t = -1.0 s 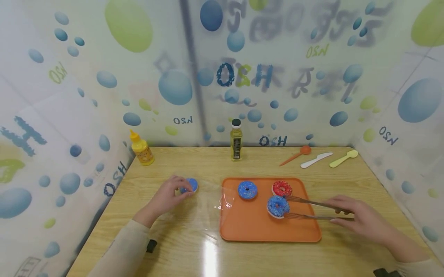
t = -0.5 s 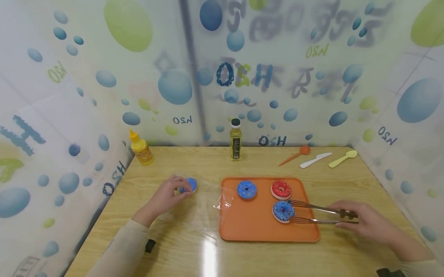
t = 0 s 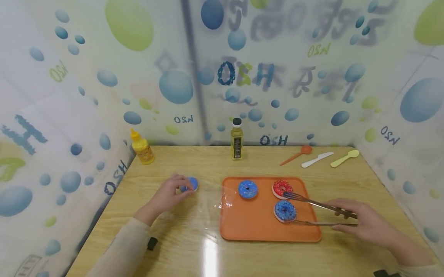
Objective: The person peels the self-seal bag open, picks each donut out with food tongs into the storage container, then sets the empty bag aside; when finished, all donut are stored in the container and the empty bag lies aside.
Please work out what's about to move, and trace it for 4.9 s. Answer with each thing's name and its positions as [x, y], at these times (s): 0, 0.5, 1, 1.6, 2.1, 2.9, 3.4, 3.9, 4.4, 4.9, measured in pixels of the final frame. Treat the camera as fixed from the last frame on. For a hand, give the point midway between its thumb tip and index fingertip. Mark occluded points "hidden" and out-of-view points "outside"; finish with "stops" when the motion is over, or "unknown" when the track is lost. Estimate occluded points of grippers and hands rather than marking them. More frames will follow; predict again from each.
metal food tongs: [321, 214] [279, 208] [246, 208] [226, 200] [218, 196] [210, 192] [217, 196] [241, 205] [260, 210] [279, 218]
light blue donut: [189, 185] [189, 185] [189, 185] [189, 185] [189, 185] [185, 185] [190, 189] [208, 201] [227, 206] [243, 213]
clear self-seal plastic bag: [198, 199] [198, 200] [197, 199] [196, 200] [193, 202] [192, 201] [193, 201] [192, 200] [191, 200] [186, 202]
left hand: [190, 192] [190, 191] [189, 191] [189, 190] [190, 190] [190, 190] [188, 190] [186, 190] [184, 193] [178, 196]
right hand: [322, 217] [283, 213] [248, 212] [225, 202] [219, 198] [215, 195] [219, 199] [244, 208] [268, 213] [285, 222]

